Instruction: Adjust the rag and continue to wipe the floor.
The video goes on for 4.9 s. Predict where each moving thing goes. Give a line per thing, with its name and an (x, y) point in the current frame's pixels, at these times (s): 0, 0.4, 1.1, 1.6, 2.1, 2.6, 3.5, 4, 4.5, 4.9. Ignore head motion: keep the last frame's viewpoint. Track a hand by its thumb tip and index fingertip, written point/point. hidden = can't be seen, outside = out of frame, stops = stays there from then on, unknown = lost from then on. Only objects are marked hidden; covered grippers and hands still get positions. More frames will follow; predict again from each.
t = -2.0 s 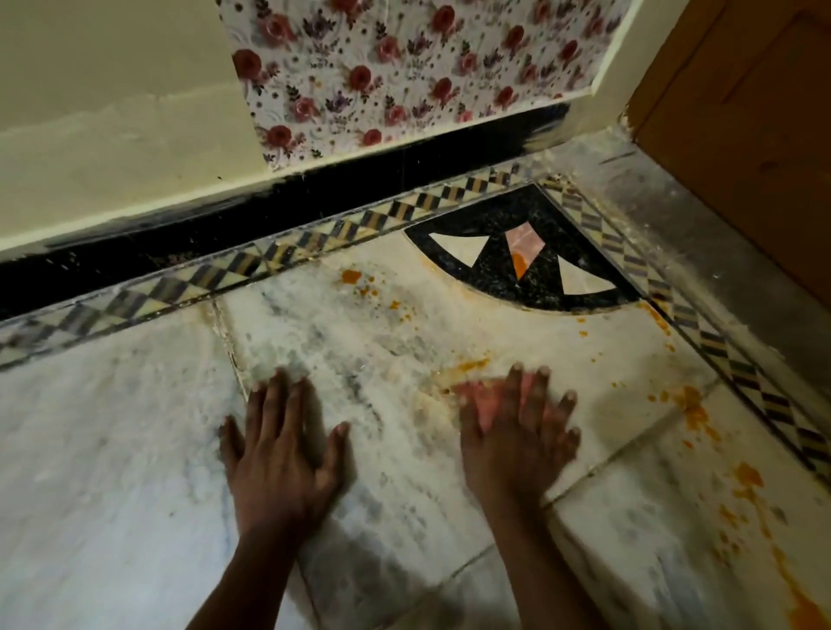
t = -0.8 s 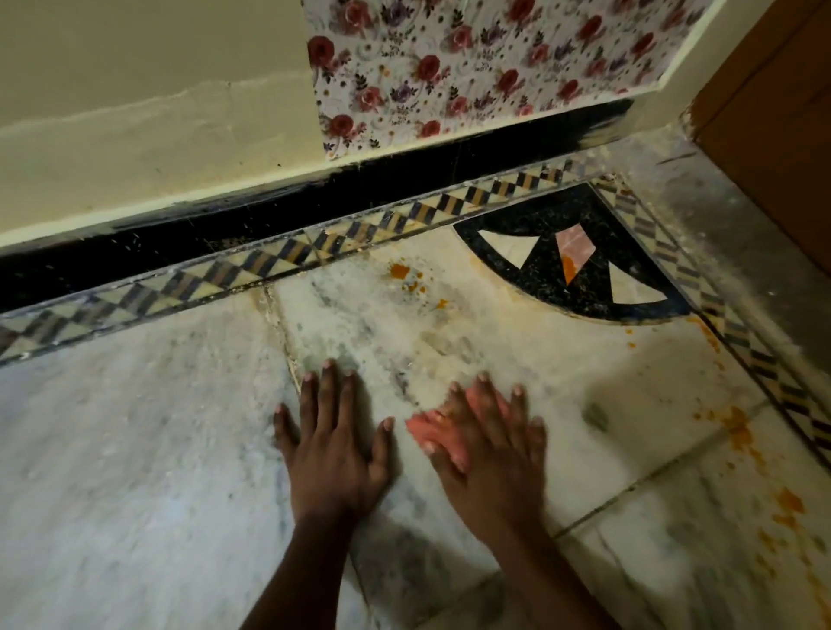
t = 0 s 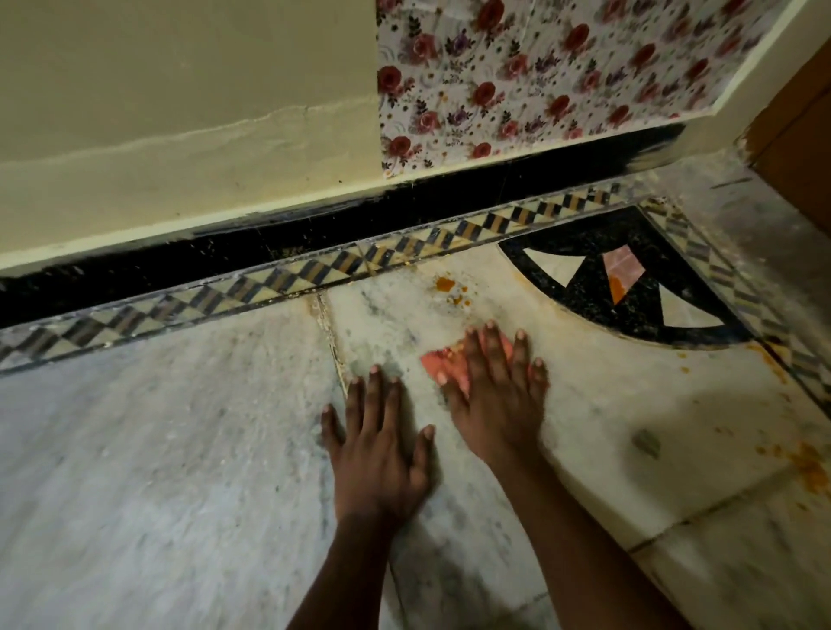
pink rag with yellow stars: (457, 364) (467, 381) (452, 312) (450, 274) (472, 270) (489, 244) (477, 268) (507, 279) (572, 303) (582, 345)
left hand: (425, 427)/(391, 381) (363, 347)/(335, 304) (356, 327)/(335, 297) stops
right hand: (450, 376)/(479, 331) (459, 394)/(489, 347) (440, 315)/(466, 281) (439, 277)/(483, 254) (455, 274)/(501, 254) (474, 251)/(521, 237) (468, 274)/(500, 249) (503, 284)/(528, 260) (558, 307)/(584, 293) (576, 352)/(596, 331)

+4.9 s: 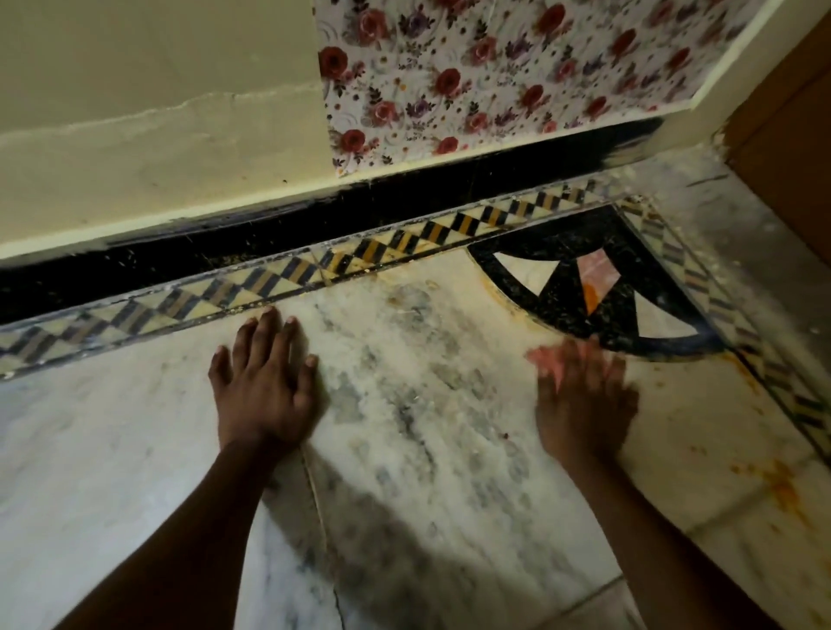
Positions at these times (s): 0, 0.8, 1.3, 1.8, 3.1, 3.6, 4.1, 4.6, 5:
pink rag with yellow stars: (554, 361) (603, 491) (695, 506) (722, 590) outside outside outside outside outside
left hand: (310, 355)/(288, 316) (502, 554)/(475, 486) (536, 584)/(502, 503) outside outside outside outside outside outside
right hand: (548, 371)/(569, 345) (600, 516)/(609, 460) (690, 525)/(709, 475) (710, 617)/(735, 560) outside outside outside outside outside

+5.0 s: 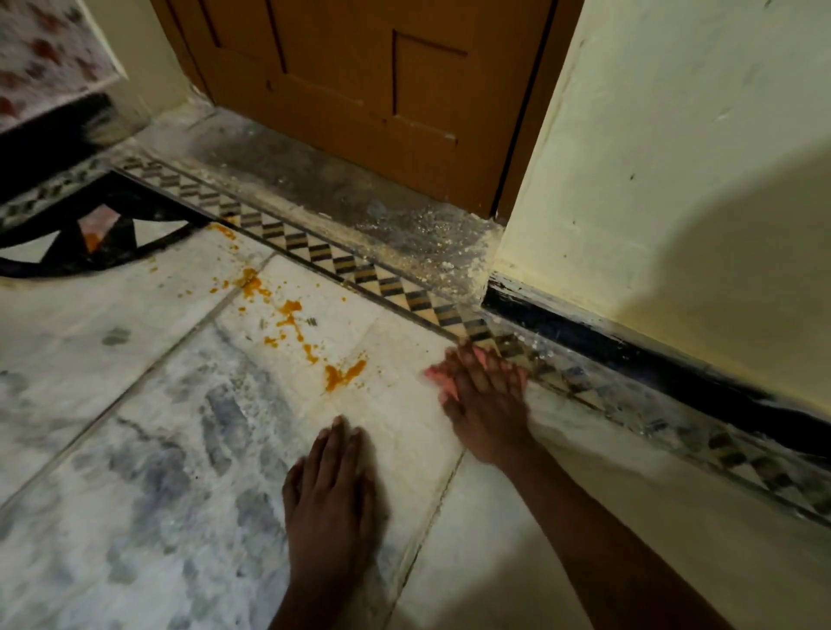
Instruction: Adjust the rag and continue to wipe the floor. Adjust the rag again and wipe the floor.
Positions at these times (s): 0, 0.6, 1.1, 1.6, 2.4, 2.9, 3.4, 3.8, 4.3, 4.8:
pink rag with yellow stars: (457, 375) (441, 428) (432, 388) (403, 426) (416, 446) (416, 420) (407, 415) (392, 384) (418, 434) (424, 454)
left hand: (365, 481)/(356, 435) (365, 477)/(356, 431) (367, 478)/(354, 431) (354, 476)/(335, 433) (374, 498)/(384, 462) (394, 445)/(405, 438) (347, 346)/(358, 365) (334, 337)/(346, 331) (407, 451)/(360, 364) (380, 454)/(395, 443)
right hand: (447, 390)/(452, 348) (443, 444)/(433, 401) (425, 398)/(426, 358) (408, 444)/(406, 395) (432, 397)/(393, 403) (442, 369)/(408, 362) (493, 384)/(438, 365) (442, 422)/(423, 401) (441, 419)/(442, 414) (450, 443)/(454, 425)

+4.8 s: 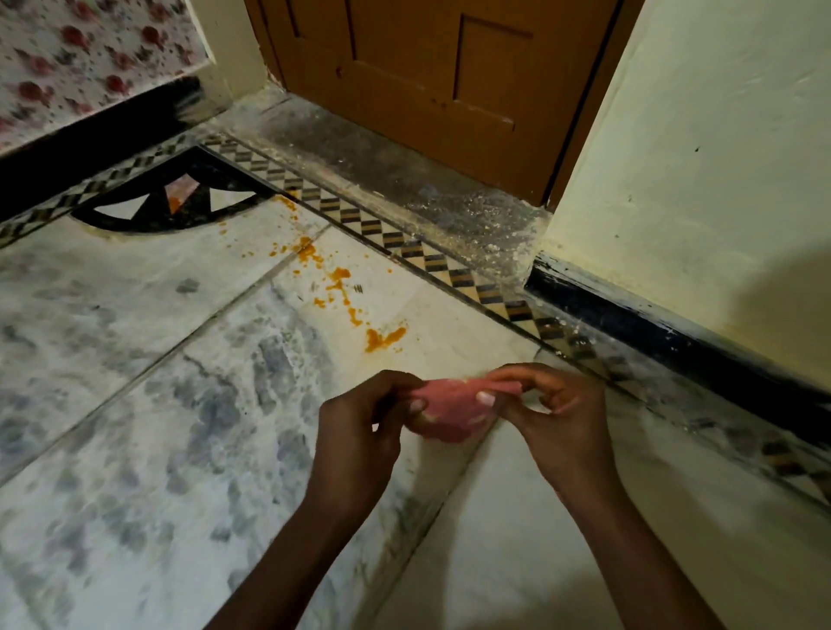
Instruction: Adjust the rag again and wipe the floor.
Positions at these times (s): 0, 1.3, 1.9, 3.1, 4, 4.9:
pink rag with yellow stars: (456, 405) (390, 354) (372, 283) (370, 314) (331, 300) (301, 292)
left hand: (414, 401)/(430, 388) (263, 343)/(236, 317) (262, 346)/(236, 320) (232, 333)/(221, 307) (219, 335)/(200, 315) (223, 337)/(203, 317)
right hand: (482, 400)/(488, 381) (393, 357)/(404, 314) (354, 291)/(374, 259) (354, 319)/(367, 278) (320, 309)/(333, 270) (289, 303)/(301, 262)

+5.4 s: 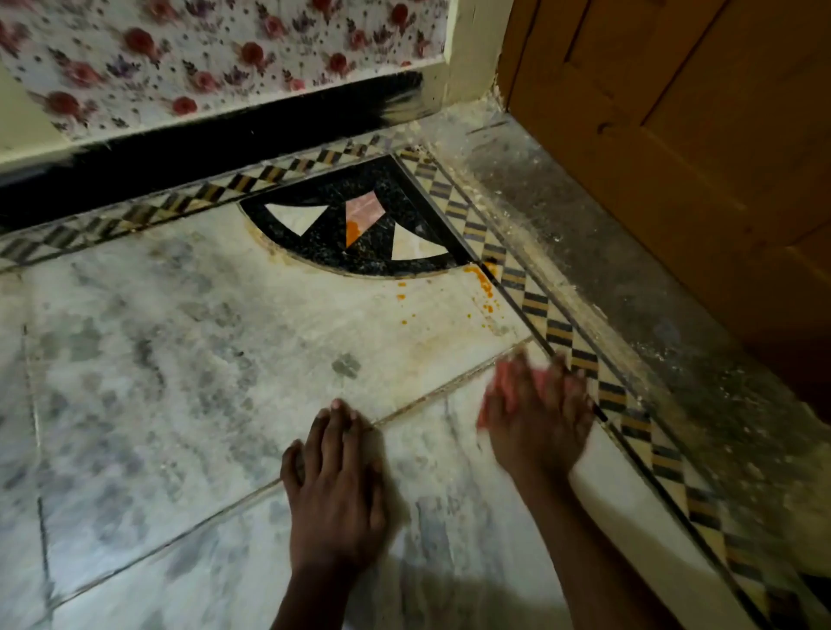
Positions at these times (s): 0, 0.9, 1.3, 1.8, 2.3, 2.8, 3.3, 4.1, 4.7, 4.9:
pink rag with yellow stars: (509, 387) (463, 423) (485, 366) (558, 330) (486, 358) (401, 445) (398, 434) (458, 260) (379, 308) (444, 281)
left hand: (374, 472)/(353, 421) (372, 475)/(348, 421) (368, 474)/(344, 417) (375, 474)/(352, 420) (371, 471)/(354, 420) (338, 480)/(318, 416) (312, 366)/(294, 324) (316, 346)/(293, 317) stops
right hand: (496, 386)/(527, 348) (451, 435)/(463, 383) (473, 369)/(487, 330) (526, 335)/(555, 306) (470, 365)/(502, 329) (388, 467)/(396, 408) (386, 453)/(387, 396) (431, 261)/(461, 234) (365, 314)/(381, 277) (422, 277)/(452, 249)

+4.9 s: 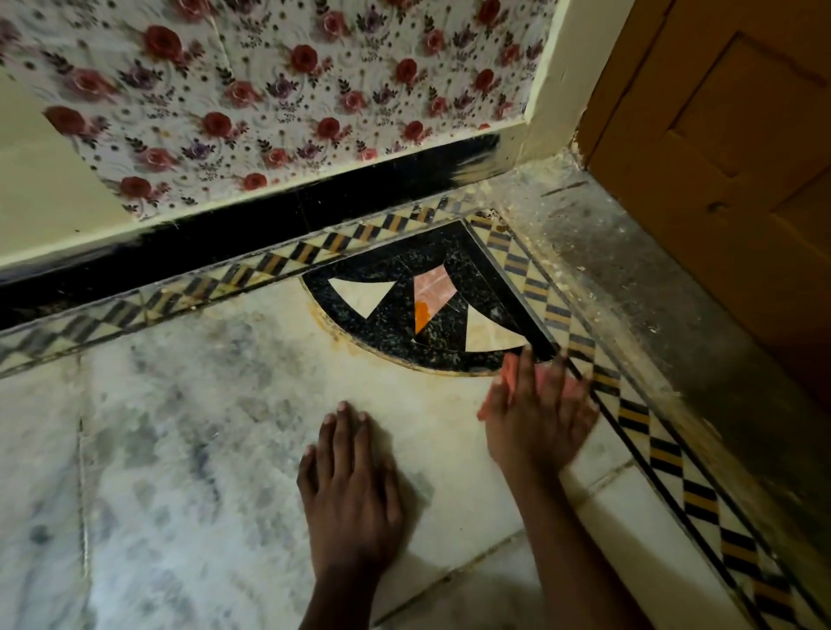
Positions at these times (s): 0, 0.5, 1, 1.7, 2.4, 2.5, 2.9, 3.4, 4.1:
pink rag with yellow stars: (525, 382) (472, 419) (475, 430) (481, 389) (402, 339) (442, 341) (385, 346) (387, 331) (452, 236)
left hand: (385, 466)/(359, 421) (383, 466)/(357, 420) (384, 468)/(356, 421) (371, 468)/(361, 413) (319, 369)/(295, 336) stops
right hand: (502, 381)/(536, 348) (489, 391)/(478, 362) (585, 431)/(583, 418) (463, 405)/(488, 368) (392, 359)/(389, 324) (425, 363)/(428, 328) (371, 371)/(367, 335) (379, 356)/(374, 321) (427, 236)/(447, 215)

